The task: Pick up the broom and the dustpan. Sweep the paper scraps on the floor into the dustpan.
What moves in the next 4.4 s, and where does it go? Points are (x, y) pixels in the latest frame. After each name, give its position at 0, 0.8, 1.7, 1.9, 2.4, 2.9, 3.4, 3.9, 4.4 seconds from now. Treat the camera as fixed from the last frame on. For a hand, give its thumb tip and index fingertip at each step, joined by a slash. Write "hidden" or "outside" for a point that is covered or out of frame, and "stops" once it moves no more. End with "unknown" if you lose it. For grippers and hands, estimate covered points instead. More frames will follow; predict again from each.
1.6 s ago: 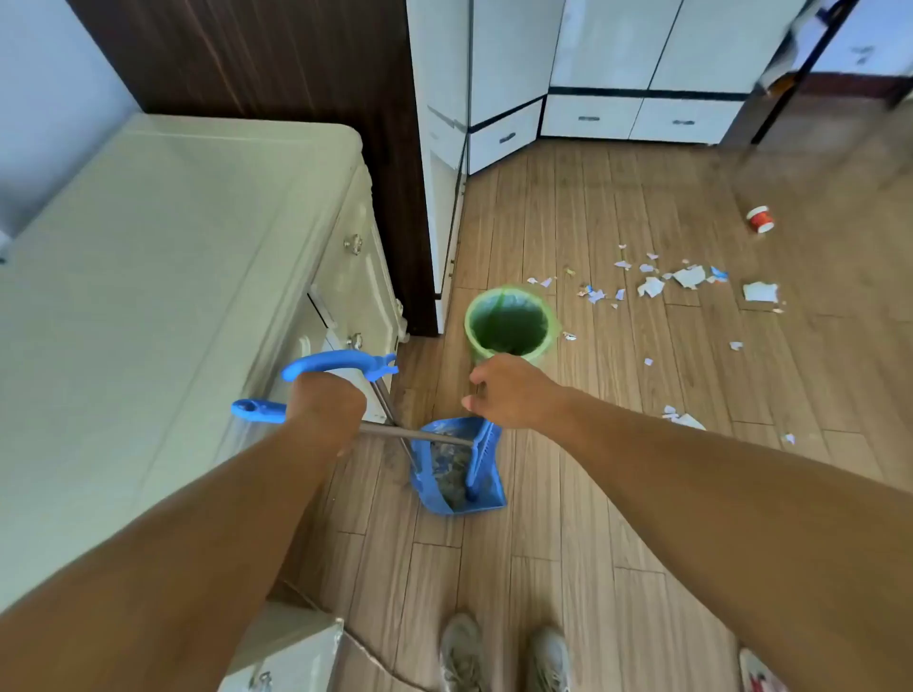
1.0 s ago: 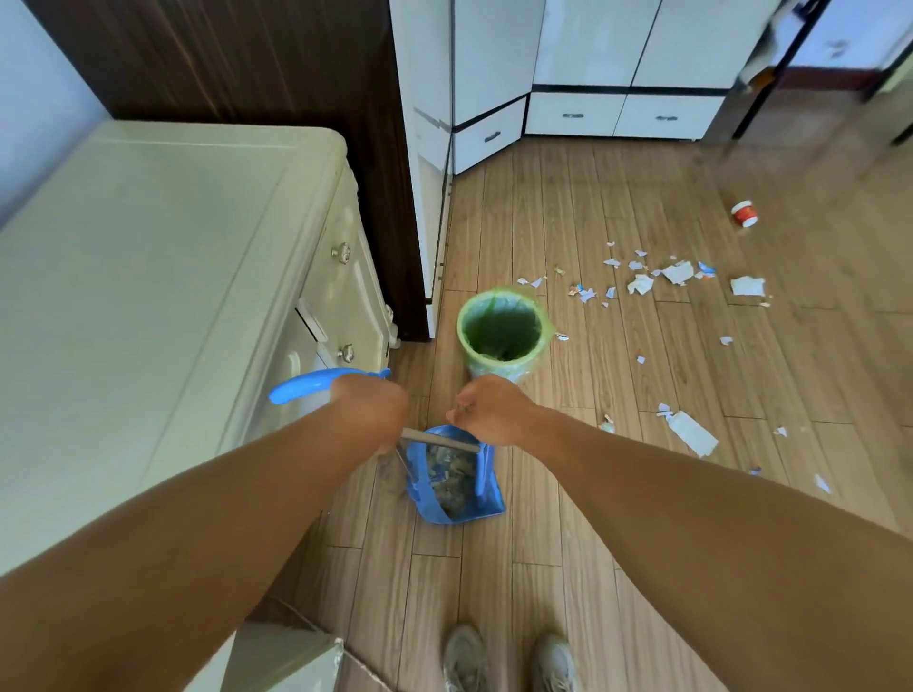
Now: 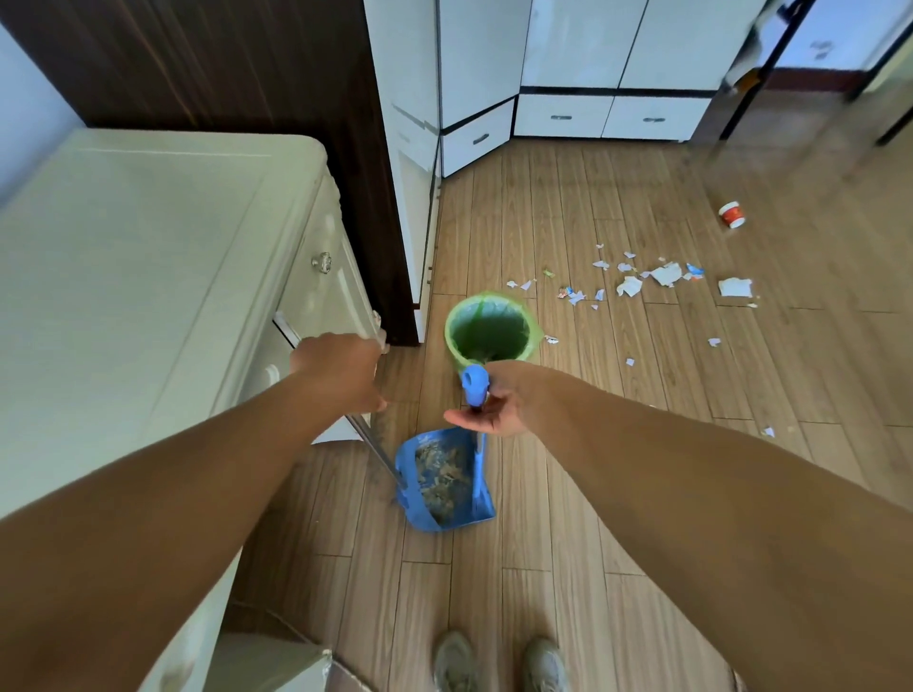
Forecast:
blue broom with metal shaft: (479, 435) (549, 428) (809, 439) (846, 419) outside outside outside (898, 375) (814, 351)
blue long-handled dustpan: (438, 478) (476, 504) (694, 486) (701, 481) (702, 464) (747, 465) (742, 457) (742, 449) (713, 426)
left hand: (387, 399)/(370, 360) (503, 383)/(503, 375) (725, 385)/(712, 374) (740, 366)/(729, 360) (771, 360)/(758, 357) (793, 354)/(774, 352) (791, 351)/(776, 350) (787, 330)/(774, 327) (753, 316)/(739, 313)
right hand: (457, 392)/(465, 399) (549, 391)/(549, 390) (808, 383)/(812, 388) (849, 358)/(847, 365) (895, 331)/(910, 340) outside (897, 380)/(878, 382) (885, 341)/(899, 336) (816, 360)/(821, 350)

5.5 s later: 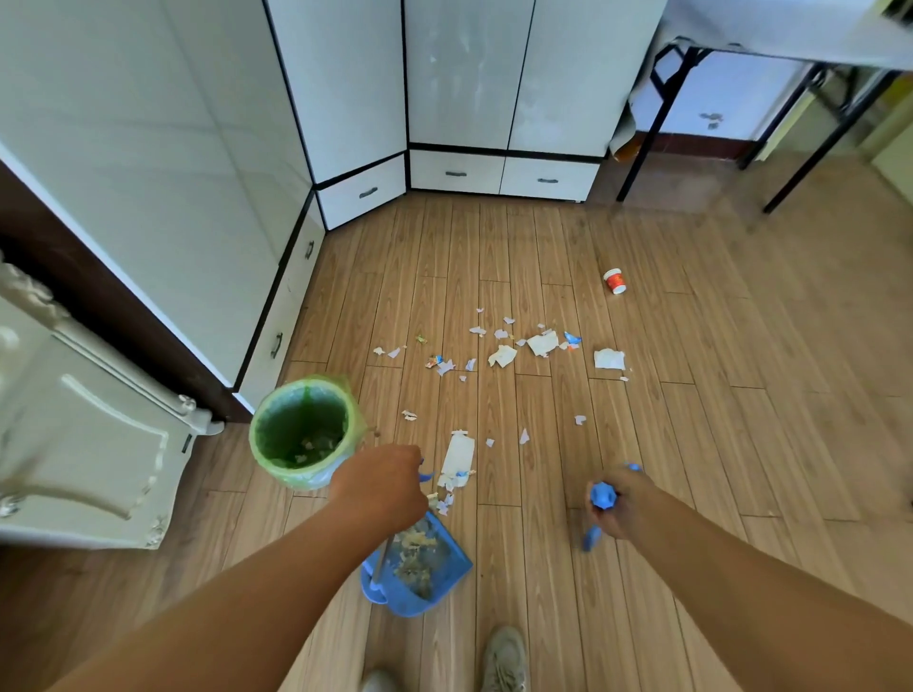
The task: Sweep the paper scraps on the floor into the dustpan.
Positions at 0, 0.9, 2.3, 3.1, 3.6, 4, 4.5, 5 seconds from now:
blue broom with metal shaft: (601, 507) (609, 453) (545, 423) (618, 360) (672, 324) (669, 319) (664, 312) (642, 322)
blue long-handled dustpan: (414, 562) (482, 542) (530, 462) (590, 389) (670, 351) (679, 337) (669, 340) (645, 350)
white paper scraps: (519, 350) (519, 350) (519, 350) (519, 350) (519, 350) (519, 350) (565, 320) (555, 323)
left hand: (406, 481)/(412, 462) (465, 455)/(465, 439) (504, 434)/(497, 429) (568, 366)/(567, 359) (654, 332)/(644, 319) (659, 316)/(655, 307) (654, 305)/(650, 299) (635, 309)/(626, 300)
right hand: (597, 484)/(597, 479) (618, 465)/(603, 456) (552, 452)/(548, 449) (618, 387)/(615, 382) (671, 347)/(671, 345) unknown

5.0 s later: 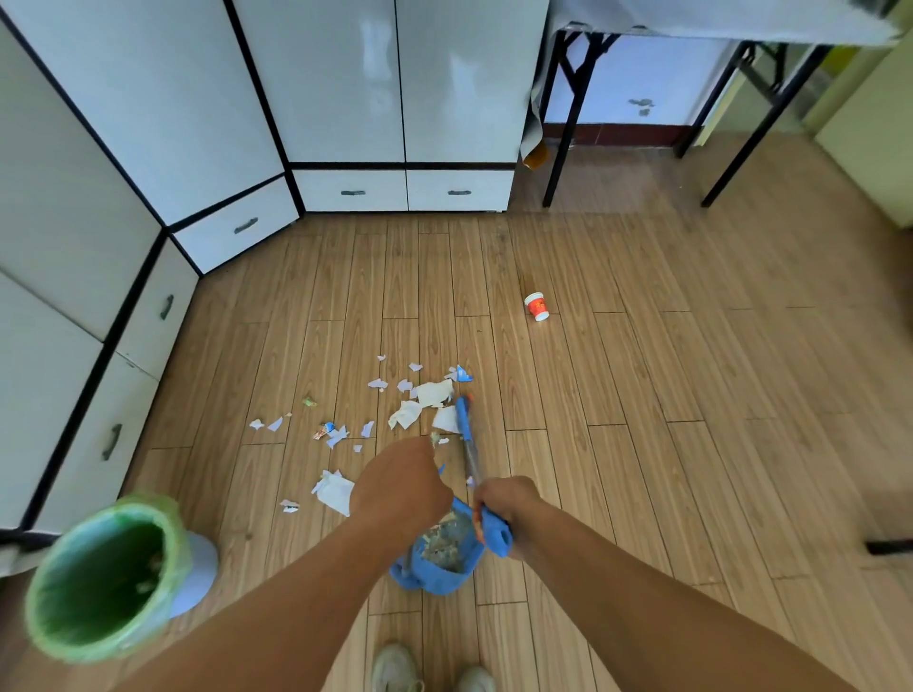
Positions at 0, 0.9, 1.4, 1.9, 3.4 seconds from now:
blue broom with metal shaft: (472, 461) (481, 401) (524, 349) (545, 317) (568, 276)
blue long-handled dustpan: (441, 549) (458, 437) (496, 381) (528, 348) (540, 277)
red and white paper cup: (536, 307) (536, 307) (536, 307) (536, 307) (526, 336)
white paper scraps: (424, 407) (407, 382) (393, 363) stops
left hand: (427, 480)/(428, 453) (441, 386)/(446, 372) (473, 340)/(472, 324) (506, 308)/(514, 308) (540, 229)/(541, 223)
right hand: (483, 514)/(475, 502) (500, 432)/(500, 424) (527, 387)/(529, 383) (550, 348)/(550, 343) (578, 291)/(576, 293)

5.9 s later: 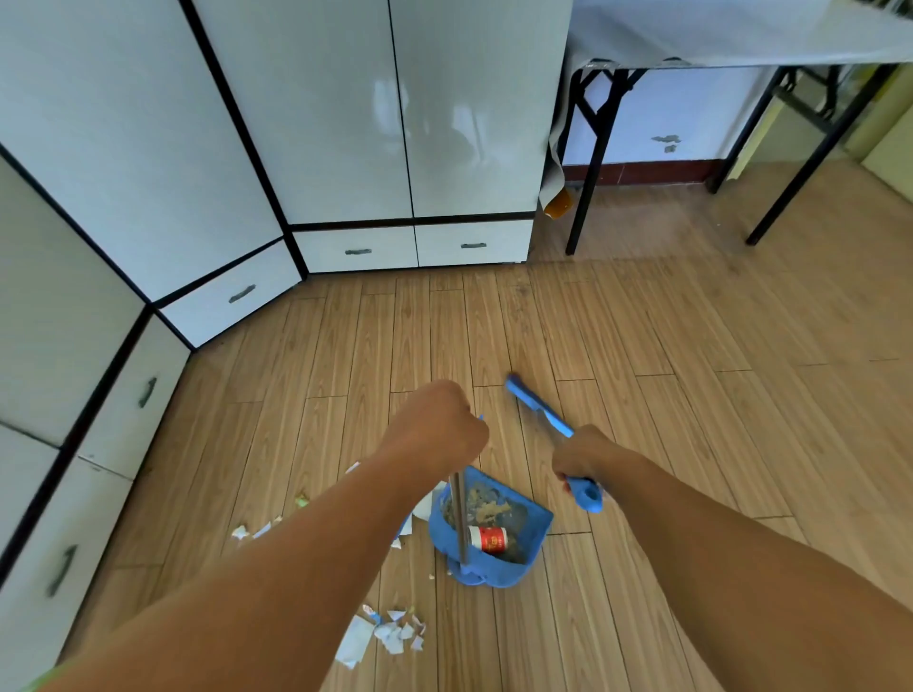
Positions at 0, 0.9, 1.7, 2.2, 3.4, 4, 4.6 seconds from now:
blue broom with metal shaft: (553, 432) (448, 587) outside outside outside outside outside
blue long-handled dustpan: (485, 528) outside outside outside outside outside outside
red and white paper cup: (488, 539) outside outside hidden hidden outside outside
white paper scraps: (382, 628) (321, 683) outside outside outside outside outside
left hand: (456, 432)/(469, 436) (323, 588)/(351, 577) outside outside outside outside outside
right hand: (565, 467)/(564, 468) (484, 632)/(482, 628) outside outside outside outside outside

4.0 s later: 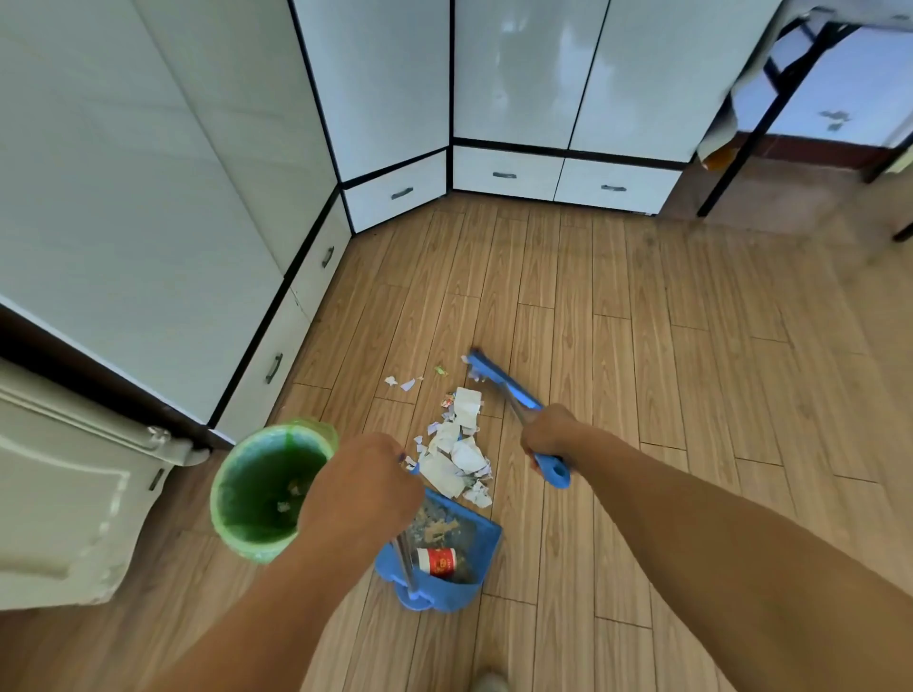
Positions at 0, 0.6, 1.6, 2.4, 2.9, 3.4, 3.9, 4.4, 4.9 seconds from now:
blue broom with metal shaft: (519, 411) (461, 413) (407, 480) (418, 505) (432, 548) (502, 526) (508, 613) (484, 640) (432, 653)
blue long-handled dustpan: (438, 549) (424, 564) (372, 625) (347, 683) outside outside outside outside outside
red and white paper cup: (437, 561) (420, 572) (357, 626) outside outside outside outside outside outside
white paper scraps: (455, 448) (453, 455) (404, 503) (397, 537) (406, 571) (432, 580) (434, 621) (406, 626) (361, 653)
left hand: (391, 470)/(406, 467) (400, 464)/(407, 452) (343, 537)/(360, 513) (295, 622)/(316, 605) (303, 663)/(324, 637) (322, 670)/(345, 641) outside/(359, 636) outside/(360, 664) outside/(315, 685)
right hand: (533, 443)/(534, 436) (483, 446)/(486, 444) (452, 505)/(446, 517) (495, 523)/(487, 499) (521, 581)/(506, 550) (558, 588)/(562, 582) (545, 648)/(544, 647) (509, 679)/(502, 671) (453, 675)/(449, 659)

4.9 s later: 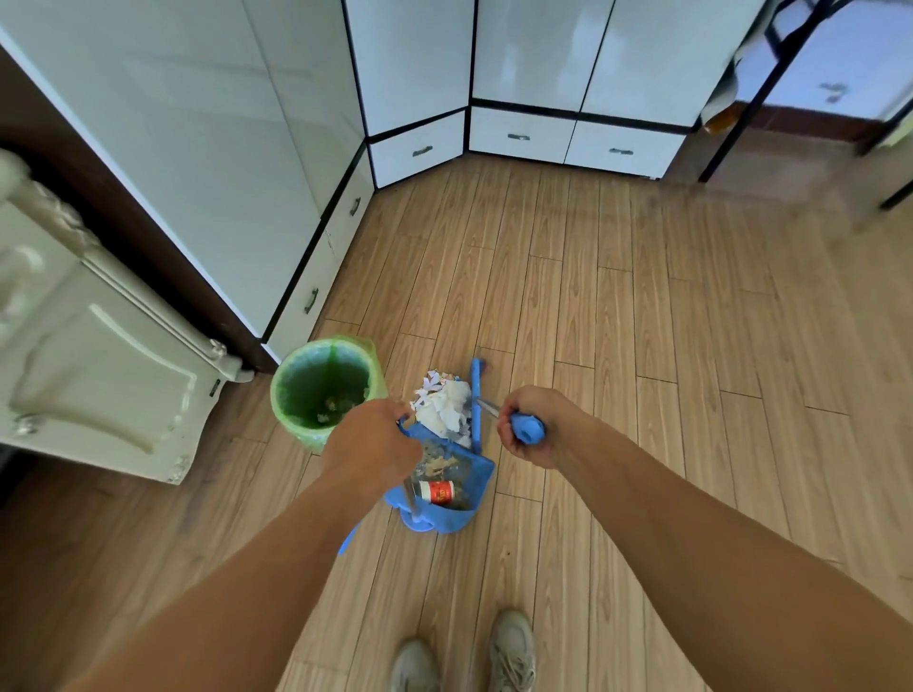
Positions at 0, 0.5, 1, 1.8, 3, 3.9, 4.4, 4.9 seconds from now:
blue broom with metal shaft: (491, 410) (479, 383) (483, 427) (476, 486) (463, 492) (440, 517) (429, 618) (420, 639)
blue long-handled dustpan: (441, 481) (430, 484) (407, 509) (392, 543) (386, 567) (370, 599) (373, 671) outside
red and white paper cup: (437, 491) (427, 495) (406, 515) (396, 518) (369, 573) (349, 606) (350, 685) outside
white paper scraps: (444, 405) (429, 408) (421, 435) (409, 495) (389, 549) (369, 587) (367, 666) outside
left hand: (396, 437)/(411, 427) (381, 445)/(396, 438) (356, 450)/(377, 424) (340, 482)/(357, 466) (327, 507)/(356, 495) (304, 562)/(320, 563) (289, 644)/(315, 627) outside
right hand: (505, 423)/(503, 411) (497, 407)/(492, 400) (526, 458)/(526, 460) (543, 523)/(533, 521) (522, 514)/(519, 520) (497, 527)/(498, 535) (485, 628)/(483, 643) (474, 670)/(468, 683)

